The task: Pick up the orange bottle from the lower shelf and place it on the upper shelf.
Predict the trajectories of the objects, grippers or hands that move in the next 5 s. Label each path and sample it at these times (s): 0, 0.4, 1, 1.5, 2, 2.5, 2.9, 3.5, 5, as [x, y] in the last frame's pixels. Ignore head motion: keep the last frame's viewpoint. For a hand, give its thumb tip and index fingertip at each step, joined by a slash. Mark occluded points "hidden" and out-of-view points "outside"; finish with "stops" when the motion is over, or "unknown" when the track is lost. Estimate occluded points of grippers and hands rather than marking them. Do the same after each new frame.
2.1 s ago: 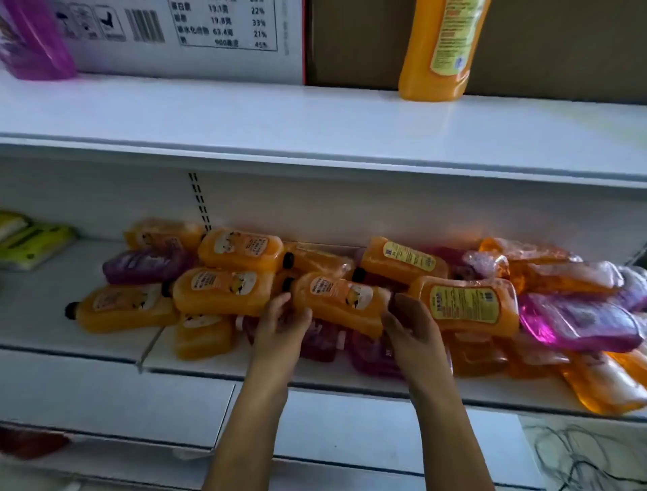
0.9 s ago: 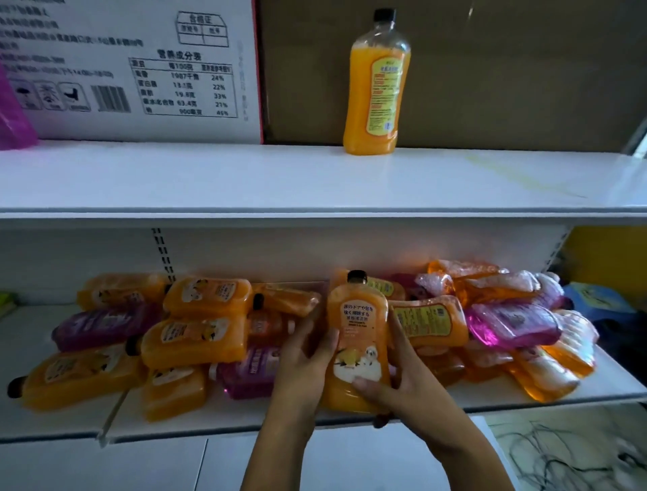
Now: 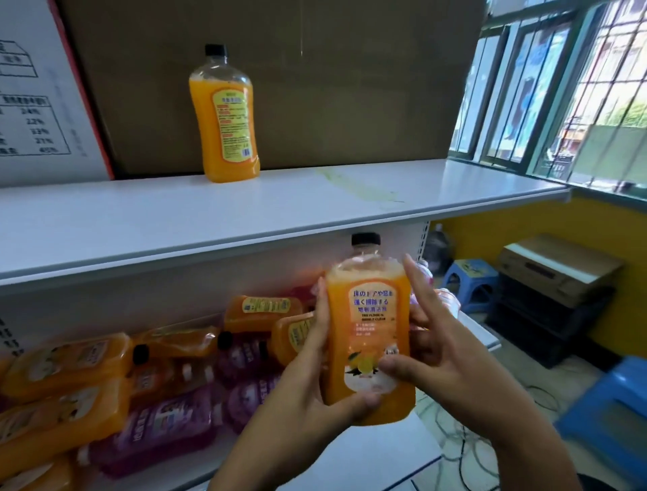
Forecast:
orange bottle with black cap: [368, 334] [374, 215] [328, 133] [293, 129] [285, 124] stops
orange bottle with black cap: [56, 425] [56, 425] [56, 425] [56, 425] [56, 425] [56, 425] [56, 425] [56, 425] outside
left hand: [385, 387]/[317, 275] [388, 275]/[315, 137] [331, 197]/[263, 72] [304, 198]/[288, 185] [303, 200]/[292, 206] [283, 180]/[287, 161] [263, 328]/[267, 298] outside/[34, 458] outside
right hand: [378, 361]/[412, 254] [368, 257]/[421, 117] [321, 176]/[346, 30] [295, 155]/[295, 63] [290, 146]/[286, 67] [281, 159]/[292, 89] [329, 274]/[321, 235] [118, 448]/[112, 407] [7, 490]/[3, 417]

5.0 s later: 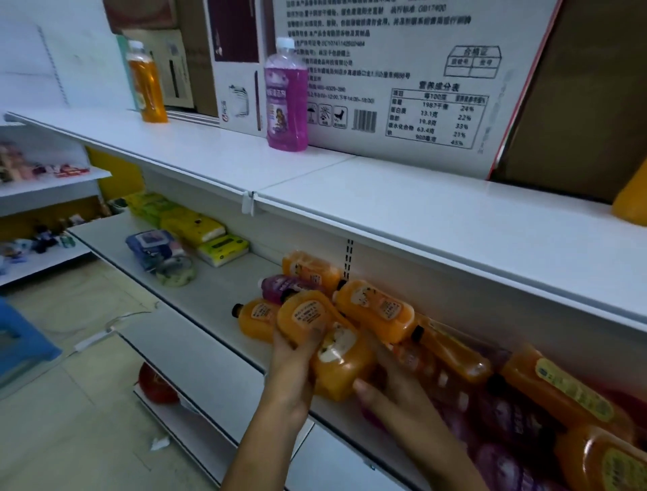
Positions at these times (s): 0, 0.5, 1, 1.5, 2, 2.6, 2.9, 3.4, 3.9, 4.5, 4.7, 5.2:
orange bottle with black cap: [323, 341] [262, 359] [272, 394] outside hidden outside outside outside outside stops
left hand: [325, 323]/[302, 304] [264, 344]/[254, 314] [272, 384]/[284, 315] outside/[410, 411] unknown
right hand: [346, 383]/[356, 329] [270, 377]/[286, 320] [252, 419]/[322, 326] outside unknown

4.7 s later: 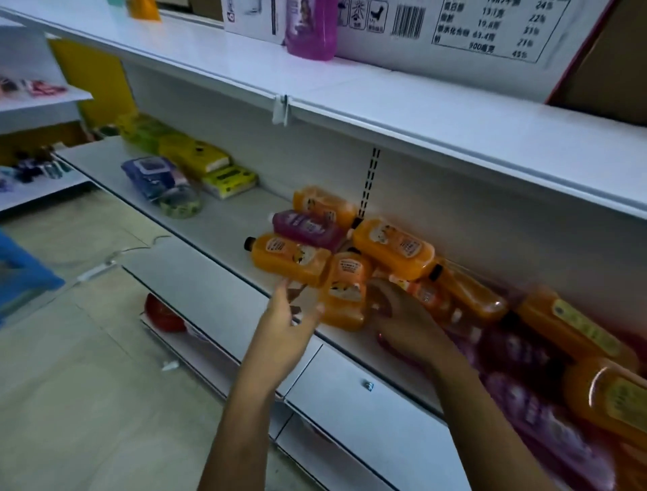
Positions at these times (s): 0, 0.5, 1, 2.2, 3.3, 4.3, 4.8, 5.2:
orange bottle with black cap: [345, 289] [347, 285] [335, 275] hidden hidden outside outside outside
left hand: [320, 301]/[304, 273] [357, 291]/[329, 278] [340, 297]/[322, 269] unknown
right hand: [360, 304]/[357, 279] [346, 269]/[348, 255] [340, 268]/[344, 227] unknown

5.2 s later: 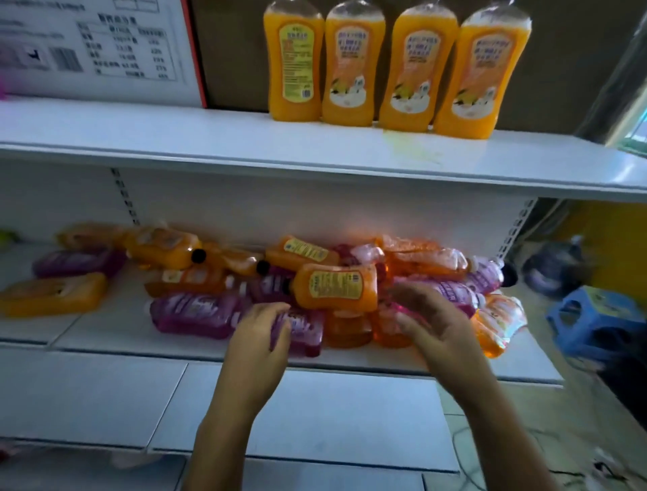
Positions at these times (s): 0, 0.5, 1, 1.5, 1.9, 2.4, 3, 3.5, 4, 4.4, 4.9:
orange bottle with black cap: [334, 286] [332, 286] [322, 288] [333, 272] [334, 267] [301, 311] [586, 148] [635, 76] [564, 75] [556, 72] [508, 115]
left hand: [287, 322]/[290, 306] [297, 309]/[312, 263] [276, 289]/[314, 257] [315, 234]/[316, 221] [345, 295]/[320, 259] [316, 361]/[262, 288] [574, 235]/[515, 97] [602, 146]/[566, 45] [579, 170]/[545, 170] [580, 155]/[568, 143] [328, 309]/[327, 276]
right hand: [393, 319]/[390, 286] [354, 315]/[345, 273] [340, 311]/[333, 259] [337, 306]/[335, 262] [342, 277]/[337, 258] [294, 321]/[294, 231] [547, 188]/outside [612, 102]/outside [563, 99]/[582, 4] [557, 99]/[574, 7] [411, 281]/[408, 242]

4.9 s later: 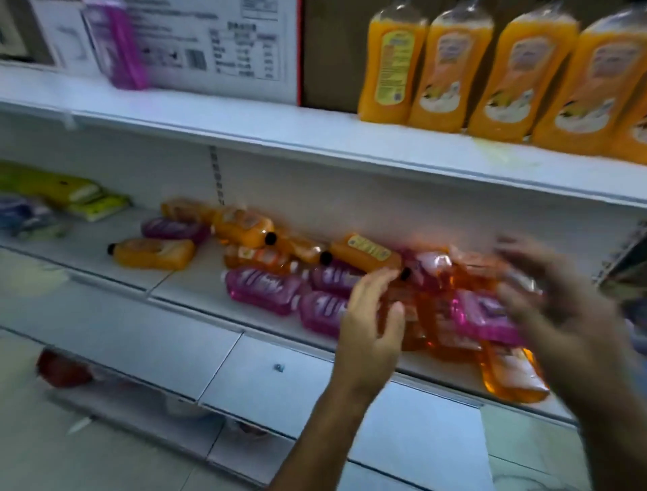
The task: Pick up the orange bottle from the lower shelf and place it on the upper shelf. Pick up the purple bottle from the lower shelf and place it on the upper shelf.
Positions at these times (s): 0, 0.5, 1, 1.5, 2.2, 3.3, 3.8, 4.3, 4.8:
purple bottle with white cap: [326, 313] [333, 315] [332, 325] [337, 324] [215, 268] [2, 24] [109, 46] [164, 47] [156, 43]
left hand: [394, 302]/[397, 271] [326, 317]/[305, 294] [317, 324]/[313, 308] [311, 315]/[303, 289] [230, 298]/[185, 254] outside [93, 87]/[90, 66] [83, 82]/[95, 101] [60, 75]/[77, 83]
right hand: [489, 287]/[492, 248] [362, 326]/[341, 310] [336, 336]/[338, 312] [332, 339]/[340, 287] [217, 260]/[221, 232] outside [92, 60]/outside [160, 64]/outside [156, 57]/outside

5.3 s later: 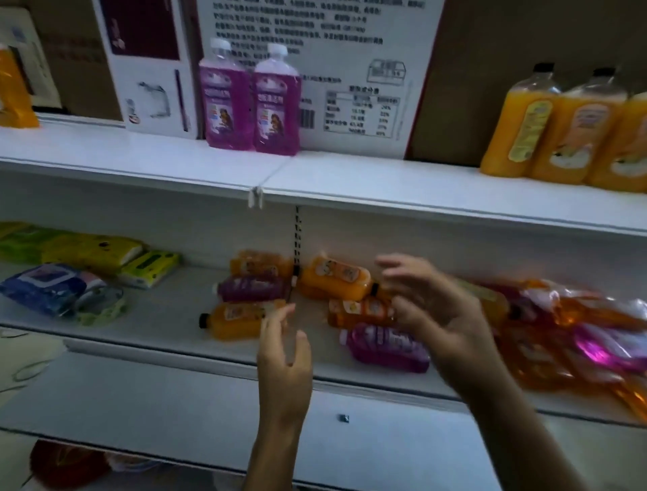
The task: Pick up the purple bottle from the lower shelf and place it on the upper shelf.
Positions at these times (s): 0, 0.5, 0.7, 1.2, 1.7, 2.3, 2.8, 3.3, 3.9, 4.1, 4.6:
purple bottle with white cap: [386, 347] [386, 344] [383, 346] [377, 348] [333, 323] [210, 282] [354, 162] [371, 124] [342, 119] [325, 118] [320, 111]
left hand: [300, 327]/[299, 303] [365, 354]/[365, 327] [364, 350]/[353, 323] [373, 322]/[351, 300] [340, 348]/[311, 309] [230, 336]/[161, 261] [357, 222]/[290, 120] [383, 178]/[339, 70] [346, 165]/[324, 94] [319, 165]/[294, 140] [311, 165]/[291, 174]
right hand: [393, 299]/[379, 273] [411, 344]/[407, 328] [406, 346]/[402, 326] [380, 372]/[383, 335] [336, 342]/[337, 305] [196, 338]/[163, 180] [333, 198]/[377, 29] [364, 149]/[394, 8] [338, 142]/[339, 44] [325, 138]/[322, 51] [325, 136]/[315, 58]

